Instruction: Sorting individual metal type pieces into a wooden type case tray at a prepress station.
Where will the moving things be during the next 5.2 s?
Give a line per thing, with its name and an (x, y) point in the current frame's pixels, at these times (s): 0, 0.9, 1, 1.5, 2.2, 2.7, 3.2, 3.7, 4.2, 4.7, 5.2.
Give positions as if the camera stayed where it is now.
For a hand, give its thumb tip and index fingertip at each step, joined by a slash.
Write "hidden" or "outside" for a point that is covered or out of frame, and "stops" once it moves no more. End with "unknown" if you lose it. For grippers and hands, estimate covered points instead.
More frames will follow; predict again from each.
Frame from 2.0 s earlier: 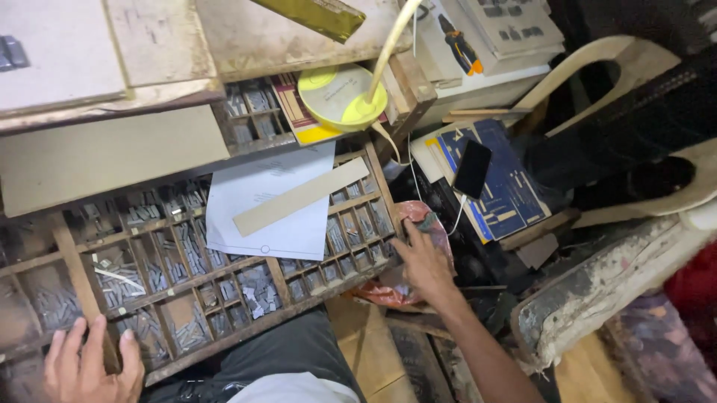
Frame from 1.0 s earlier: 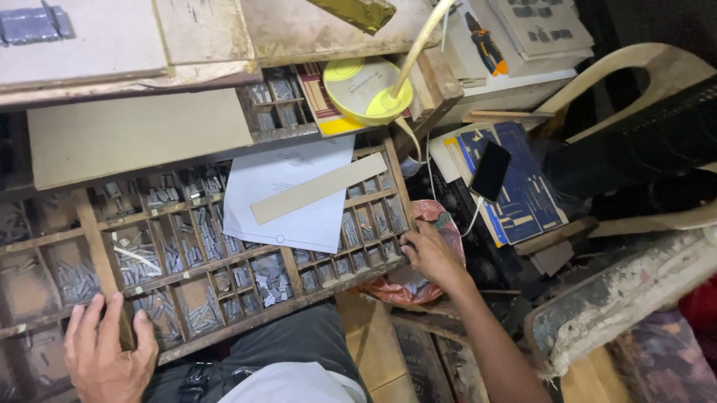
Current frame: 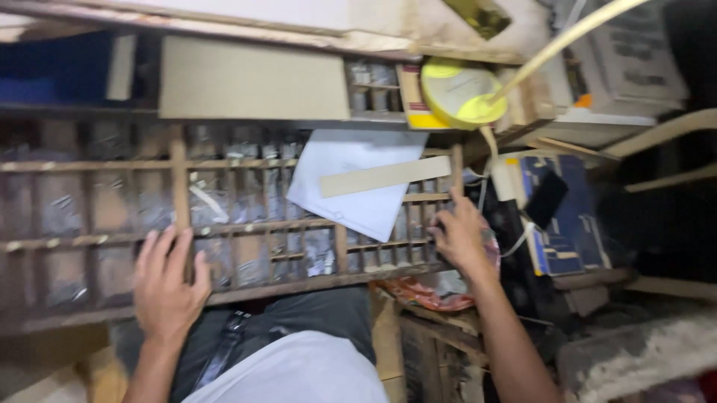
small metal type pieces: hidden hidden hidden hidden (444, 240) (386, 266) (371, 270) (369, 269) (374, 287) (365, 289) (365, 287)
left hand: (198, 253)/(188, 233) (195, 255)/(185, 234) (193, 254)/(184, 234) (194, 255)/(184, 234) (240, 245)/(244, 234) (371, 275)/(373, 258) (365, 277)/(369, 261) (362, 277)/(366, 261) (371, 298)/(369, 287) (363, 296)/(360, 292) (363, 294)/(361, 288)
right hand: (434, 229)/(437, 224) (418, 217)/(420, 218) (419, 211)/(419, 209) (434, 232)/(438, 231) (445, 242)/(436, 241) (400, 272)/(396, 250) (383, 281)/(390, 247) (380, 282)/(386, 251) (402, 280)/(401, 273) (449, 261)/(450, 255) (452, 231)/(450, 221)

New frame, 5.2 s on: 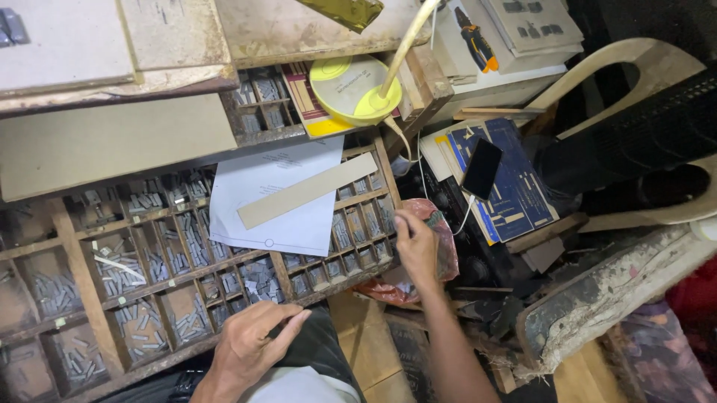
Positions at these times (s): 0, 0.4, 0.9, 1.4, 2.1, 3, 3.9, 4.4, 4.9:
small metal type pieces: (306, 309) (309, 312) (308, 309) (326, 300) (319, 301) (326, 301) (320, 301) (319, 300) (348, 276)
left hand: (305, 317)/(302, 312) (309, 320)/(305, 316) (309, 317)/(305, 313) (318, 311)/(322, 297) (311, 316)/(313, 295) (312, 313)/(317, 296) (316, 312)/(320, 294) (314, 308)/(319, 292) (341, 288)/(345, 271)
right hand: (395, 223)/(392, 213) (385, 222)/(388, 234) (387, 236)/(384, 242) (339, 302)/(334, 294) (327, 297)/(321, 302) (339, 294)/(338, 299) (392, 226)/(379, 227) (386, 227)/(384, 225) (377, 261)/(373, 251)

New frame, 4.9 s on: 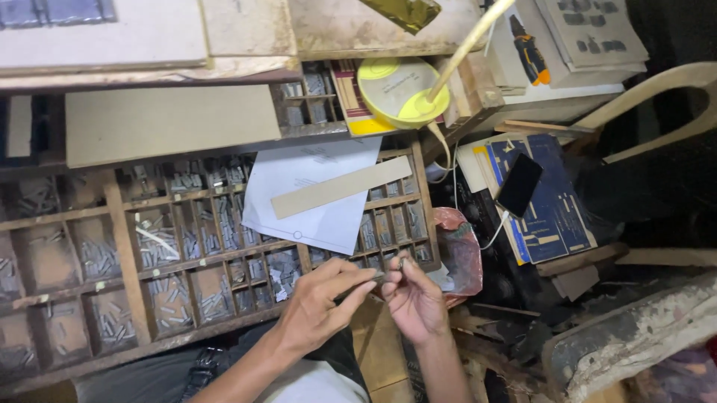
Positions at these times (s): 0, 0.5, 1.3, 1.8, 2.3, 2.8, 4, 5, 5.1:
white printed paper sheet: (310, 191) (310, 191) (310, 191) (310, 191) (310, 191) (313, 187) (151, 230) (170, 231) (170, 231)
beige cardboard strip: (341, 187) (341, 187) (341, 187) (341, 187) (341, 187) (342, 186) (189, 228) (202, 232) (202, 232)
left hand: (369, 287)/(375, 270) (368, 286)/(373, 264) (365, 290)/(371, 274) (361, 288)/(365, 275) (350, 270)/(348, 270) (320, 245)/(327, 210) (166, 309)/(167, 273) (371, 270)/(381, 245) (390, 261)/(398, 239)
right hand: (404, 265)/(402, 254) (387, 274)/(382, 264) (369, 291)/(387, 262) (371, 296)/(387, 268) (400, 280)/(398, 271) (433, 224)/(429, 215) (402, 231)/(394, 218) (411, 235)/(408, 230) (412, 237)/(410, 232)

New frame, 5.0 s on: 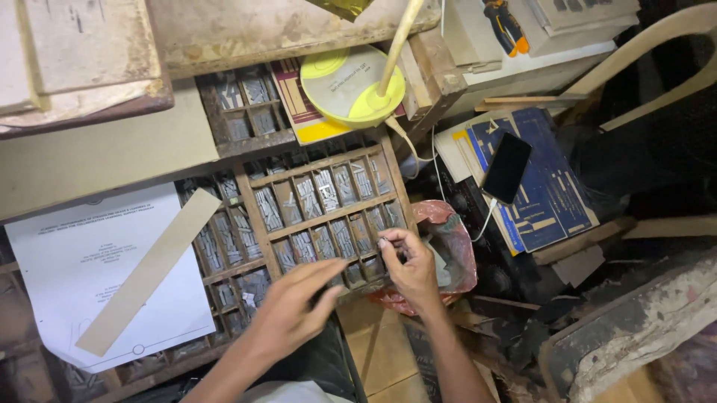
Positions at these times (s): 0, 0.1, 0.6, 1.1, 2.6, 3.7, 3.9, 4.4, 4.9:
small metal type pieces: hidden hidden (380, 256) (382, 259) (329, 286) (327, 287) (327, 288) (328, 287) hidden
left hand: (338, 291)/(347, 262) (359, 278)/(367, 251) (371, 271)/(383, 252) (368, 278)/(385, 250) (323, 297)/(331, 276) (323, 296)/(330, 277) (323, 296)/(331, 278) (323, 297)/(330, 277) (366, 265)/(374, 235)
right hand: (384, 244)/(381, 239) (384, 246)/(383, 240) (382, 256)/(387, 254) (383, 264)/(386, 258) (386, 230)/(384, 234) (384, 227)/(381, 218) (390, 234)/(376, 217) (390, 221)/(388, 231) (391, 241)/(387, 242)

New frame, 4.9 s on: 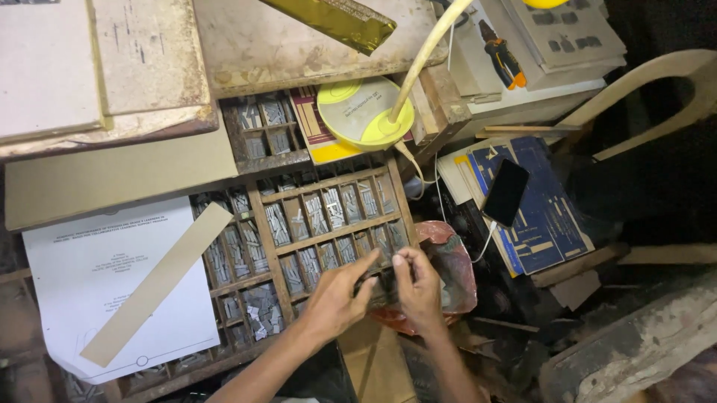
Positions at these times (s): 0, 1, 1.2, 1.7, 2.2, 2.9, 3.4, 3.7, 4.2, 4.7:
small metal type pieces: hidden hidden hidden hidden (369, 264) (365, 271) (360, 273) (361, 273) (354, 270) (361, 275)
left hand: (374, 281)/(381, 251) (375, 300)/(366, 257) (366, 296)/(362, 262) (356, 286)/(358, 259) (360, 276)/(365, 256) (359, 283)/(363, 264) (360, 283)/(361, 262) (360, 283)/(364, 264) (354, 280)/(359, 264) (355, 288)/(360, 269)
right hand: (397, 258)/(393, 259) (385, 257)/(387, 251) (383, 228)/(378, 218) (369, 207)/(369, 208) (374, 263)/(366, 259) (370, 280)/(384, 255) (377, 215)/(378, 202) (366, 187)/(367, 182) (382, 219)/(382, 206) (389, 251)/(386, 243)

